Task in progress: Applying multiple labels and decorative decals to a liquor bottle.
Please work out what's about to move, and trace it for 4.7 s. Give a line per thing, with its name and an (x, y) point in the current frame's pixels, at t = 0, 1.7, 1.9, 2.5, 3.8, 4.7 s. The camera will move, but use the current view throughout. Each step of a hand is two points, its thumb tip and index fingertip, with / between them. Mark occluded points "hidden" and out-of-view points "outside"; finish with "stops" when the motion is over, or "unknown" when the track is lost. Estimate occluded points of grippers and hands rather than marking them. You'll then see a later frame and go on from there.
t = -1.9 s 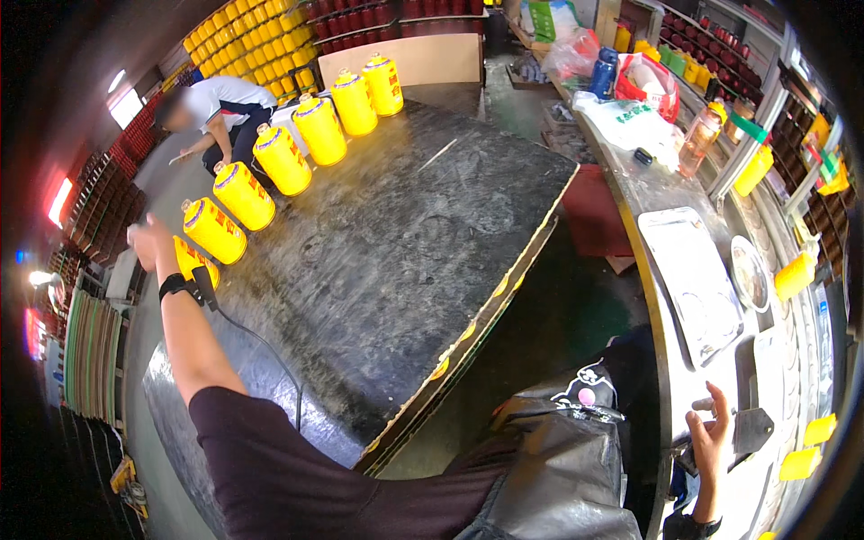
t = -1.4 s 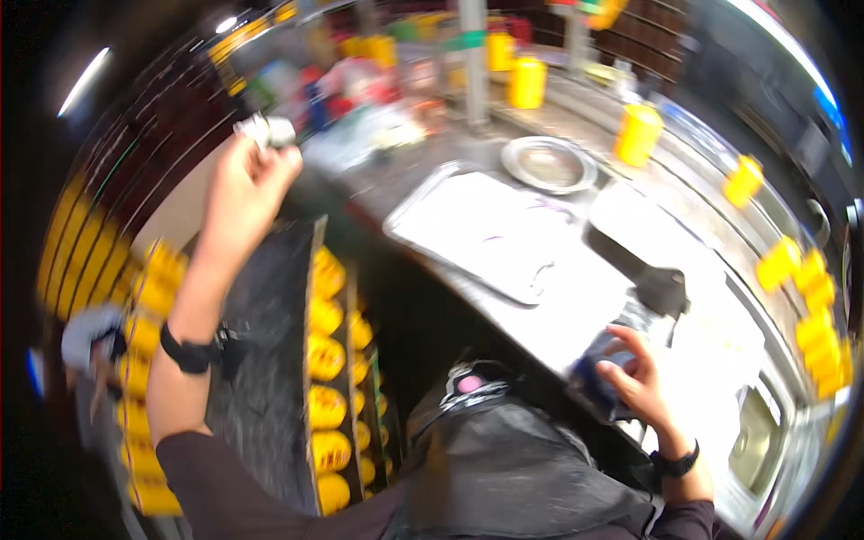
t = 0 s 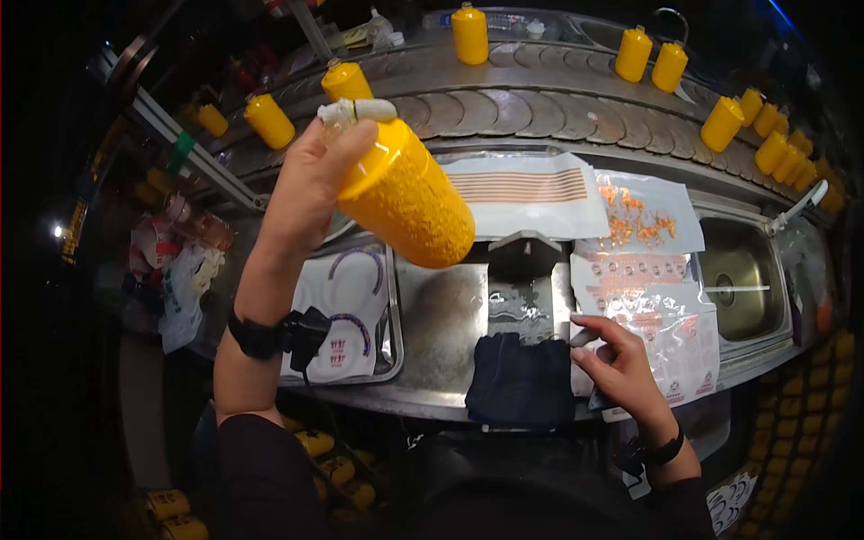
yellow embossed liquor bottle: (402, 193) (447, 324) stops
curved blue patterned decal: hidden (363, 333) (363, 332) (363, 341) (418, 369) (434, 355)
left hand: (367, 121)/(382, 114) (351, 319)/(338, 290) (362, 330)/(350, 300) (363, 332)/(373, 311) (398, 397)/(379, 315) (399, 356)/(368, 324)
right hand: (578, 355)/(577, 322) (544, 363)/(535, 311) (544, 365)/(535, 315) (548, 372)/(541, 325) (457, 452)/(433, 418) (467, 332)/(479, 282)

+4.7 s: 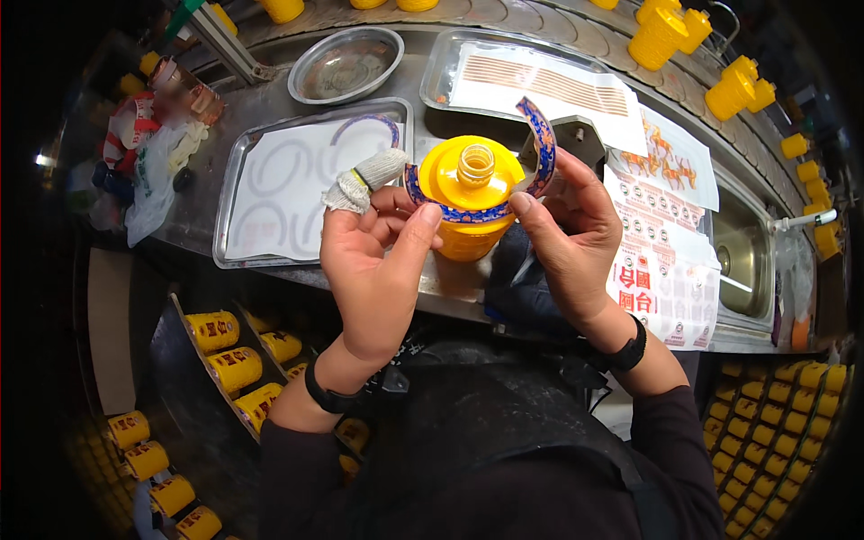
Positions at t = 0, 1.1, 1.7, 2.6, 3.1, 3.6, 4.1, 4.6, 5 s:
yellow embossed liquor bottle: (470, 198) (476, 198) (478, 199) (482, 202) stops
left hand: (435, 212)/(400, 169) (451, 211)/(411, 141) (470, 223)/(412, 148) (421, 170)/(415, 164) (434, 163)/(426, 160) (440, 152)/(440, 135) (441, 201)/(423, 153) (441, 207)/(425, 162) (431, 211)/(436, 178)
right hand: (515, 202)/(539, 149) (496, 215)/(533, 132) (498, 220)/(527, 128) stops

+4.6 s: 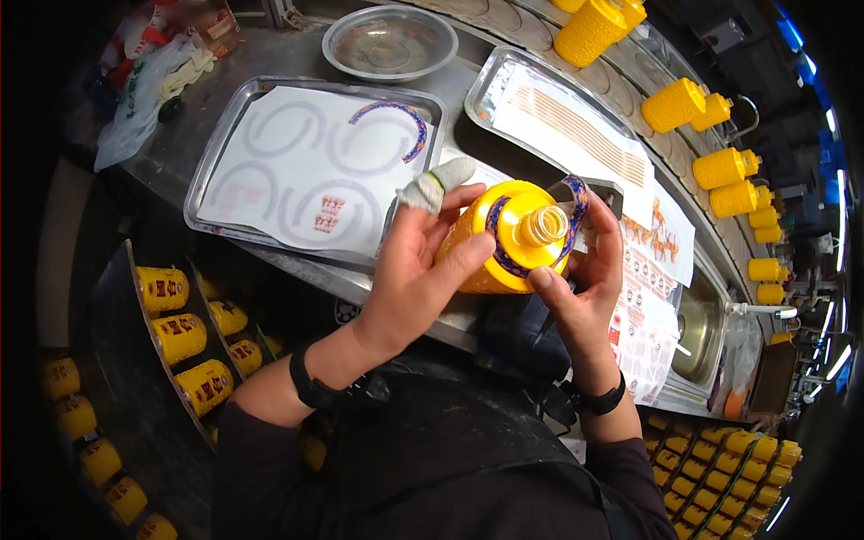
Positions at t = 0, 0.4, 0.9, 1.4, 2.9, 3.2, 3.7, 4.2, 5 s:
yellow embossed liquor bottle: (505, 239) (509, 239) (513, 239) (504, 240) (476, 241) (481, 242) (489, 236) stops
curved blue patterned decal: (520, 271) (518, 272) (520, 271) (508, 262) (500, 273) (509, 274) (517, 249) stops
left hand: (487, 247)/(473, 187) (479, 249)/(485, 211) (467, 280)/(470, 234) (490, 317)/(489, 286) (496, 311)/(469, 189) (468, 308)/(500, 184) (492, 276)/(478, 175) (472, 263)/(476, 165) (473, 264)/(477, 170)
right hand: (531, 268)/(582, 189) (527, 271)/(578, 189) (528, 269)/(580, 190) (550, 254)/(576, 190) (521, 260)/(555, 181) (530, 267)/(563, 188) (525, 271)/(556, 198) (518, 269)/(536, 214) (526, 253)/(532, 209)

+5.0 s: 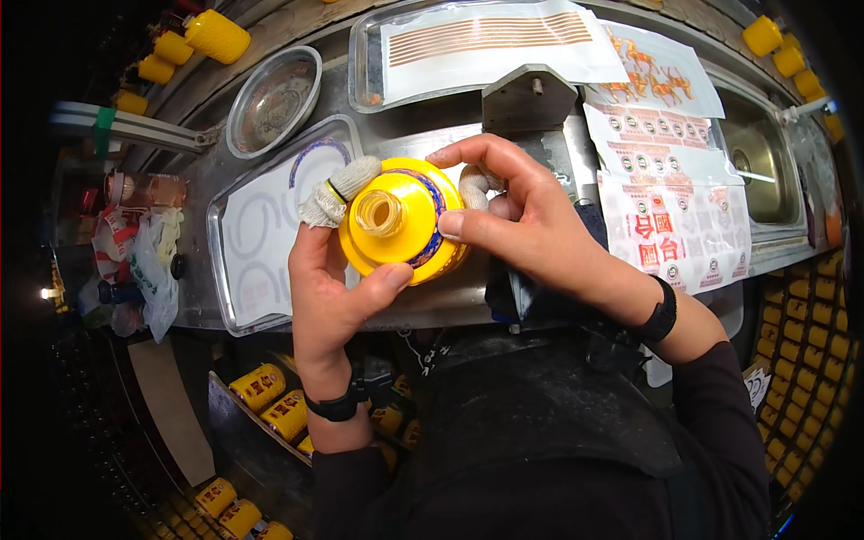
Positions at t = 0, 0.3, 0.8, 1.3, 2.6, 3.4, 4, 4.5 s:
yellow embossed liquor bottle: (402, 223) (404, 223) (403, 222) (420, 216) (406, 208) (432, 181) (432, 187) (429, 194)
curved blue patterned decal: (439, 213) (440, 220) (424, 257) (432, 252) (427, 229) (397, 192) (419, 208) (428, 212)
left hand: (401, 266)/(365, 172) (405, 266)/(364, 169) (435, 285)/(369, 174) (454, 270)/(384, 171) (385, 228)/(368, 155) (463, 219)/(386, 164) (489, 228)/(365, 164) (475, 238)/(373, 159)
right hand: (445, 223)/(440, 166) (466, 220)/(462, 173) (489, 254)/(455, 213) (499, 263)/(463, 216) (503, 264)/(457, 238) (459, 276)/(390, 237) (501, 275)/(432, 245) (507, 177)/(473, 137)

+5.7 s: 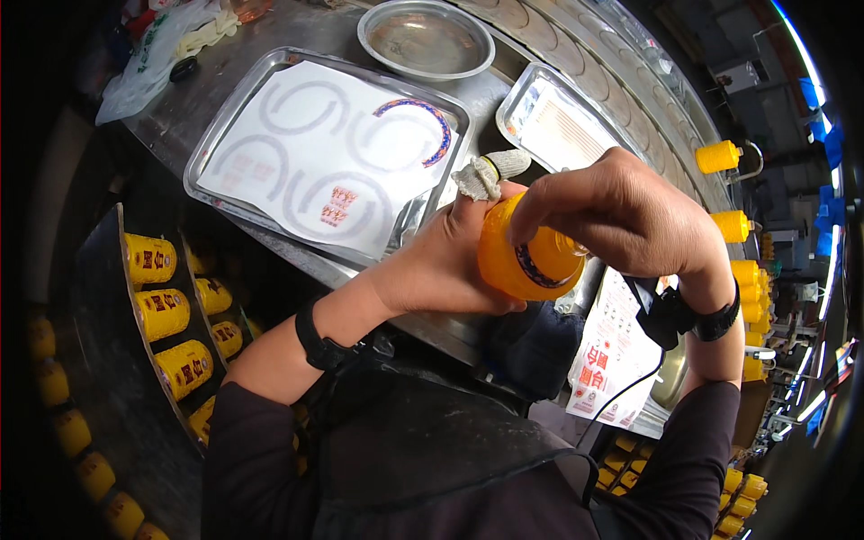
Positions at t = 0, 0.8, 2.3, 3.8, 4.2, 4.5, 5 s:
yellow embossed liquor bottle: (529, 248) (531, 245) (519, 239) (511, 239) (574, 330) (569, 318) (564, 301)
curved blue patterned decal: (527, 266) (523, 255) (508, 252) (529, 179) (617, 261) (605, 258) (595, 241)
left hand: (519, 309)/(526, 186) (522, 302)/(530, 196) (514, 291)/(513, 190) (533, 267)/(495, 162) (619, 314)/(588, 265) (610, 300)/(579, 263) (582, 295)/(563, 231)
right hand: (564, 227)/(527, 231) (583, 287)/(591, 249) (541, 307)/(581, 257) (563, 338)/(592, 302) (532, 389)/(611, 341) (530, 381)/(601, 330) (570, 364)/(608, 310)

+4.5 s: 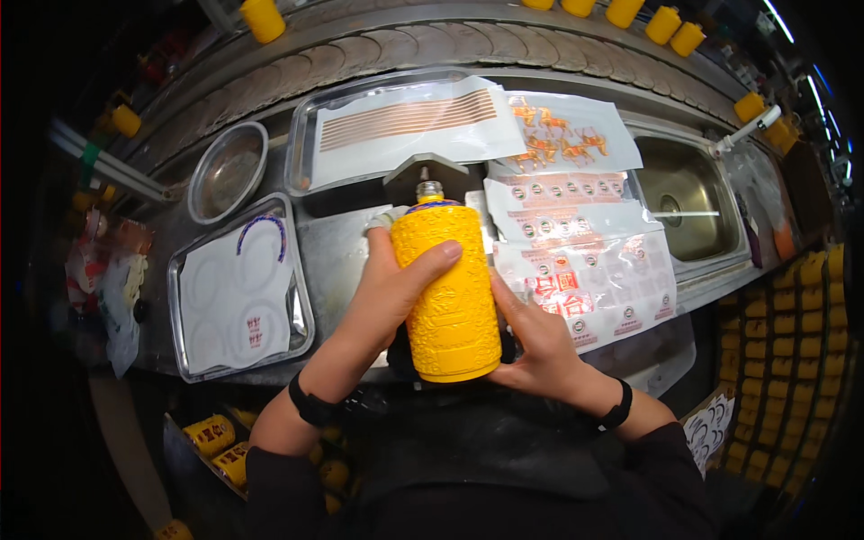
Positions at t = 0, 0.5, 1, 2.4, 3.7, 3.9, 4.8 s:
yellow embossed liquor bottle: (445, 288) (432, 275) (431, 278) (432, 280) (437, 276) stops
curved blue patterned decal: (433, 205) (418, 198) (418, 201) (418, 206) (423, 189) stops
golden horse decal: hidden hidden (547, 120) (555, 115) (427, 232) (431, 249) (440, 256)
small blue squeegee: hidden hidden (576, 161) (592, 139) (533, 308) (498, 329) (504, 322)
left hand: (454, 243)/(423, 229) (429, 261)/(392, 216) (428, 273)/(392, 228) (426, 278)/(394, 232) (423, 291)/(386, 212) (410, 269)/(386, 204) (421, 250)/(395, 214)
right hand: (476, 361)/(495, 270) (500, 321)/(506, 237) (554, 128)/(561, 120) (566, 105)/(568, 94) (488, 225)/(487, 225) (466, 255)/(467, 256) (463, 254)/(488, 240)

